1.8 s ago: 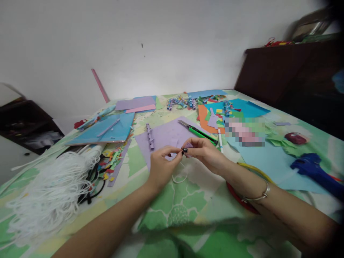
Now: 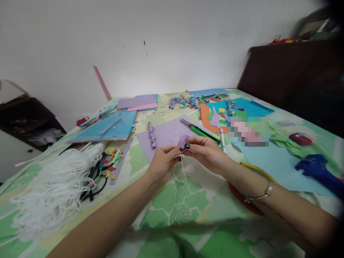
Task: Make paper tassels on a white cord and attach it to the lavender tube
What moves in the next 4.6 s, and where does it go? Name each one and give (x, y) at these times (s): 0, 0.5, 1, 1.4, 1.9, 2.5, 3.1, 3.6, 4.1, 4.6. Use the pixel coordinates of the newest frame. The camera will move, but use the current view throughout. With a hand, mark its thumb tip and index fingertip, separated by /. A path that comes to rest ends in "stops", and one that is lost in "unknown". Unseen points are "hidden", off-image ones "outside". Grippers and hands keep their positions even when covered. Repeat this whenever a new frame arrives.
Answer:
lavender fringed paper tassel: (183, 142) (179, 141) (179, 141) (179, 140) (182, 140) (186, 143) (186, 143) (189, 148) (186, 146) (188, 143)
left hand: (186, 149)/(186, 148) (184, 150)/(184, 150) (184, 149)/(183, 155) (186, 147)/(186, 146) (188, 147)/(188, 146) (190, 152)/(190, 155) (182, 151)/(183, 152) (183, 153)/(185, 155) (182, 152)/(183, 154) (182, 151)/(186, 150)
right hand: (186, 146)/(186, 144) (184, 145)/(184, 145) (184, 146)/(183, 143) (185, 146)/(185, 143) (187, 148)/(188, 145) (190, 150)/(191, 146) (200, 135)/(196, 145) (185, 154)/(186, 149) (185, 151)/(185, 147) (186, 147)/(187, 142)

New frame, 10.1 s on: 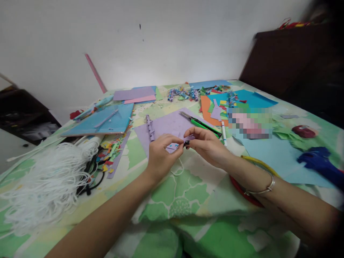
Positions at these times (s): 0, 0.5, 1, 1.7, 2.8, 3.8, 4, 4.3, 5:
lavender fringed paper tassel: (189, 138) (188, 139) (187, 141) (183, 136) (179, 135) (181, 141) (183, 142) (182, 140) (187, 145)
short white cord: (182, 165) (182, 165) (181, 165) (181, 163) (179, 166) (179, 166) (179, 167) (178, 169) (180, 174)
blue hot glue gun: (320, 161) (320, 161) (320, 161) (320, 161) (320, 161) outside (269, 178) (233, 173) (225, 186)
left hand: (182, 144)/(185, 144) (183, 144)/(184, 144) (188, 147)/(187, 148) (183, 141)/(182, 142) (178, 139)/(178, 141) (182, 146)/(182, 148) (183, 146)/(184, 149) (184, 148)/(183, 149) (185, 151)/(185, 153)
right hand: (187, 145)/(186, 137) (185, 143)/(186, 136) (185, 146)/(186, 137) (183, 141)/(187, 142) (331, 135)/(334, 130) (343, 185)/outside (266, 192)/(253, 190) (228, 189)/(211, 183) (216, 198)/(206, 195)

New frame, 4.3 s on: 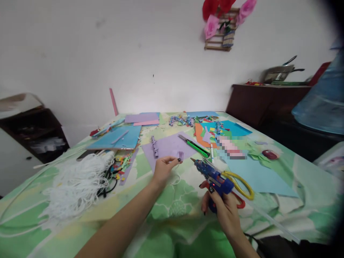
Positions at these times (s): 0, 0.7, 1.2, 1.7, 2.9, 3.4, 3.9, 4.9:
lavender fringed paper tassel: (181, 156) (184, 158) (186, 159) (185, 159) (183, 157) (184, 158) (186, 161) (190, 166)
short white cord: (177, 176) (178, 180) (179, 180) (179, 179) (178, 179) (178, 179) (178, 181) (186, 182)
blue hot glue gun: (213, 178) (210, 189) (209, 188) (210, 189) (210, 190) (243, 187) (276, 183) (276, 185)
left hand: (182, 161)/(181, 162) (182, 163)/(182, 165) (183, 164)/(183, 167) (183, 164)/(183, 167) (182, 162)/(182, 164) (185, 163)/(183, 164) (187, 166)/(185, 166) (191, 171)/(190, 172)
right hand: (209, 188)/(200, 187) (203, 198)/(198, 199) (204, 197)/(200, 210) (203, 198)/(200, 210) (203, 201)/(200, 195) unknown

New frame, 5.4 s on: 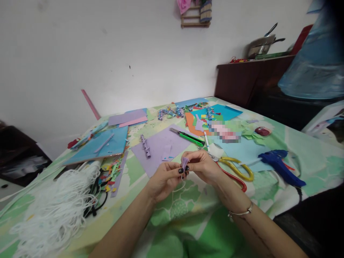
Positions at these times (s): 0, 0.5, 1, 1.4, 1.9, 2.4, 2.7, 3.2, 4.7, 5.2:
left hand: (186, 171)/(188, 171) (186, 171)/(187, 173) (187, 172)/(185, 175) (184, 170)/(183, 170) (184, 169)/(183, 168) (184, 167)/(184, 168) (183, 168)/(182, 170) (176, 159)/(176, 171) (183, 164)/(185, 168) (185, 165)/(186, 170)
right hand: (183, 169)/(184, 166) (185, 172)/(185, 167) (183, 173)/(184, 167) (184, 168)/(186, 165) (184, 169)/(185, 164) (184, 164)/(186, 163) (183, 166)/(185, 163) (184, 165)/(185, 161) (192, 152)/(190, 153) (181, 165)/(182, 165)

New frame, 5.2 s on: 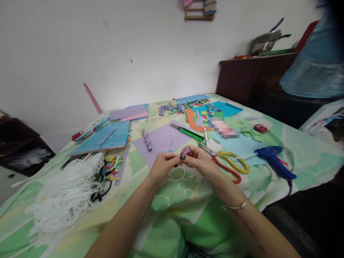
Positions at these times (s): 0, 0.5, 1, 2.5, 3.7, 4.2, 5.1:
lavender fringed paper tassel: (184, 153) (185, 153) (183, 155) (182, 156) (188, 126) (179, 130) (176, 115)
short white cord: (181, 173) (183, 174) (181, 171) (180, 173) (176, 110) (169, 107) (168, 95)
left hand: (185, 157)/(185, 161) (185, 159)/(184, 162) (183, 158)/(182, 159) (182, 161)/(181, 164) (168, 94)/(165, 97) (154, 78)/(151, 74) (160, 79)/(156, 82)
right hand: (181, 156)/(182, 156) (183, 157)/(184, 156) (182, 156)/(182, 157) (180, 156)/(182, 159) (192, 128)/(191, 126) (189, 138)/(188, 136) (176, 119)/(173, 110)

